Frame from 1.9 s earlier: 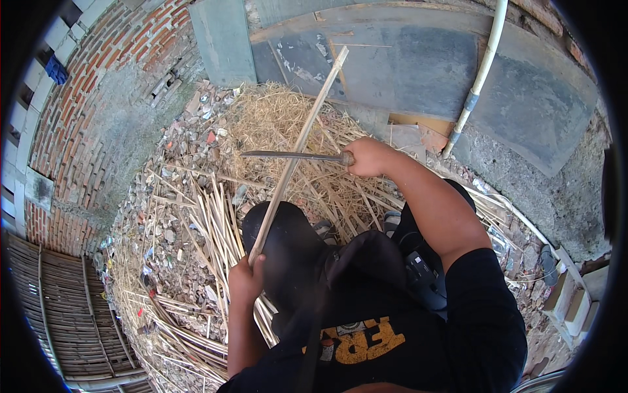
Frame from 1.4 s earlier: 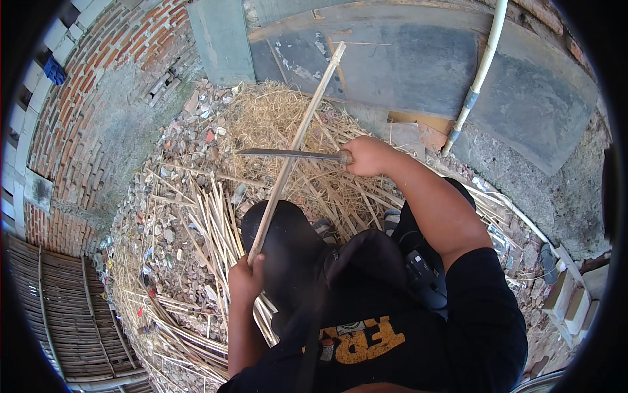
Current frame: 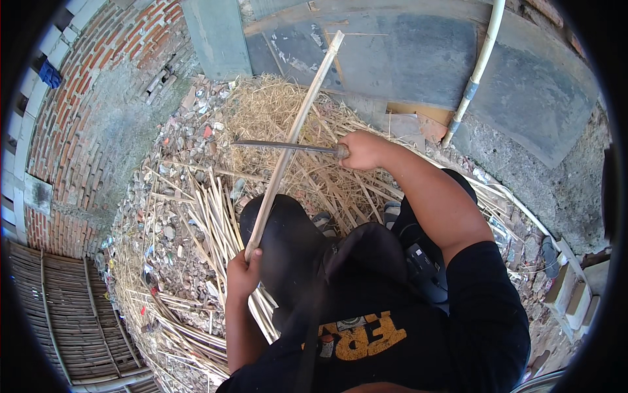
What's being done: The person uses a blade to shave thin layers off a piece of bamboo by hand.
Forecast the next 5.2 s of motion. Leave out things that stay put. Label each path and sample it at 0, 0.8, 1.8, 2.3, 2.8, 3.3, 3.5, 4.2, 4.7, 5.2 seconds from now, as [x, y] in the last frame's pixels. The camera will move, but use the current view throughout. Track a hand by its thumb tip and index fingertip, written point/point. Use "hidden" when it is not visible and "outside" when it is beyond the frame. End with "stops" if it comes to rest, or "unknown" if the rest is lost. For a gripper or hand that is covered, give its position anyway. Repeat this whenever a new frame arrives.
long pale bamboo strip: [281, 164] [282, 163] [278, 166] [281, 167] [278, 168] [293, 172] [290, 171] [293, 176] stops
machete with wooden handle: [292, 146] [292, 145] [292, 141] [293, 149] [290, 150] [309, 124] [283, 178] [296, 145] [293, 166] [291, 171]
left hand: [260, 249]/[256, 259] [261, 249]/[256, 257] [261, 249]/[252, 260] [260, 250]/[251, 259] [259, 252]/[252, 264] [259, 252]/[248, 264] [258, 253]/[248, 266] [261, 259]/[251, 272] [264, 257]/[257, 269] [265, 256]/[257, 264]
right hand: [342, 164]/[342, 151] [349, 157]/[342, 144] [351, 157]/[347, 153] [350, 157]/[348, 152] [350, 159]/[344, 154] [361, 142]/[360, 138] [343, 172]/[340, 166] [351, 159]/[348, 150] [350, 166]/[346, 156] [345, 174]/[345, 164]

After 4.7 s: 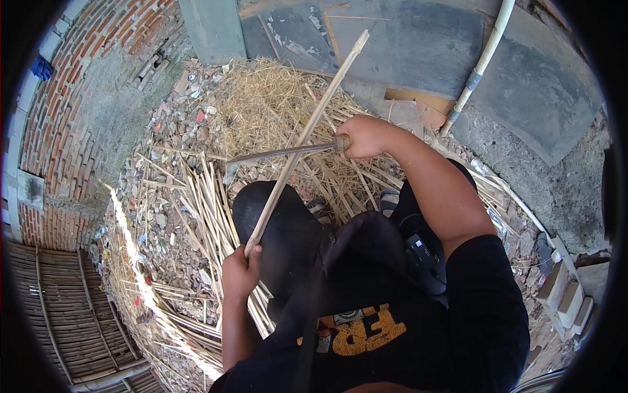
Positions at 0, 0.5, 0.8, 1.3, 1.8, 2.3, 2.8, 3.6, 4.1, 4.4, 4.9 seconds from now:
long pale bamboo strip: [292, 159] [289, 161] [283, 157] stops
machete with wooden handle: [289, 150] [287, 156] [298, 116] [283, 151] [294, 127] [288, 136] stops
right hand: [349, 152]/[344, 142] [343, 160]/[343, 149] [346, 140]/[348, 131] [341, 157]/[336, 144] [349, 144]/[349, 135] [343, 152]/[344, 139] [349, 144]/[346, 134] [342, 150]/[342, 137] stops

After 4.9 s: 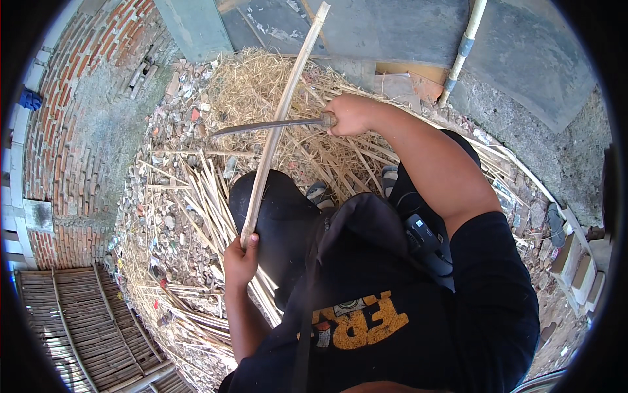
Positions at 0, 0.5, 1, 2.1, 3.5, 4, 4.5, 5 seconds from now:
machete with wooden handle: [276, 124] [276, 123] [278, 133] [286, 132] [283, 131] [282, 134] stops
right hand: [331, 134]/[330, 122] [335, 128]/[333, 113] [343, 130]/[333, 121] [339, 137]/[338, 128] [336, 142]/[338, 133] [335, 144]/[336, 133] stops

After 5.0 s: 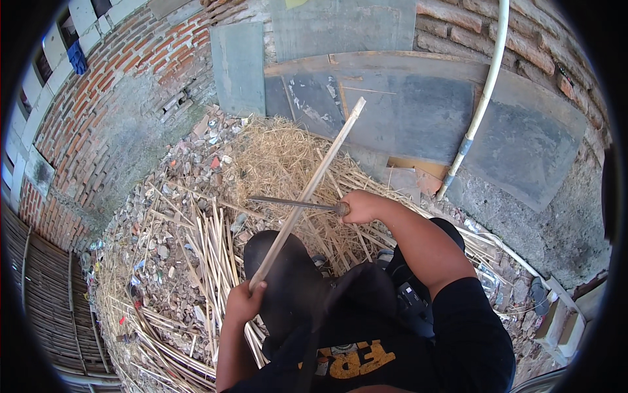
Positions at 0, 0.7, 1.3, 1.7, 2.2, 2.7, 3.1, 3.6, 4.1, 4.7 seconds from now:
long pale bamboo strip: [298, 209] [297, 210] [298, 210] [297, 210] [294, 216] [291, 233] [286, 232] [274, 223] [267, 203] [306, 228]
machete with wooden handle: [299, 203] [299, 204] [299, 204] [299, 204] [303, 205] [319, 191] [317, 188] [315, 177] [308, 183] [310, 193]
left hand: [265, 283]/[255, 292] [263, 283]/[256, 291] [262, 284]/[256, 291] [261, 284]/[256, 291] [263, 287]/[253, 298] [266, 283]/[246, 288] [266, 279]/[248, 286] [249, 278]/[233, 292] [238, 287]/[227, 299] [273, 296]/[258, 304]
right hand: [342, 223]/[346, 215] [342, 224]/[344, 215] [342, 224]/[345, 217] [342, 222]/[344, 216] [354, 207]/[350, 196] [362, 200]/[363, 186] [361, 196]/[362, 183] [368, 184]/[365, 173] [367, 187]/[361, 175] [356, 204]/[356, 193]

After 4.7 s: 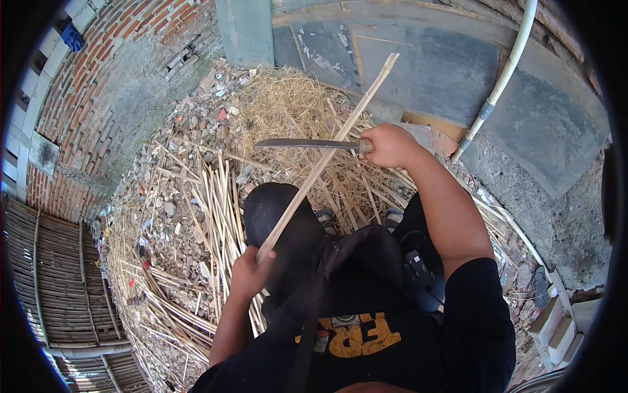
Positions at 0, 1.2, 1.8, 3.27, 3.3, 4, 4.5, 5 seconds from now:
right hand: [365, 158]/[366, 145] [359, 170]/[361, 162] [367, 159]/[371, 149] [364, 165]/[369, 156] stops

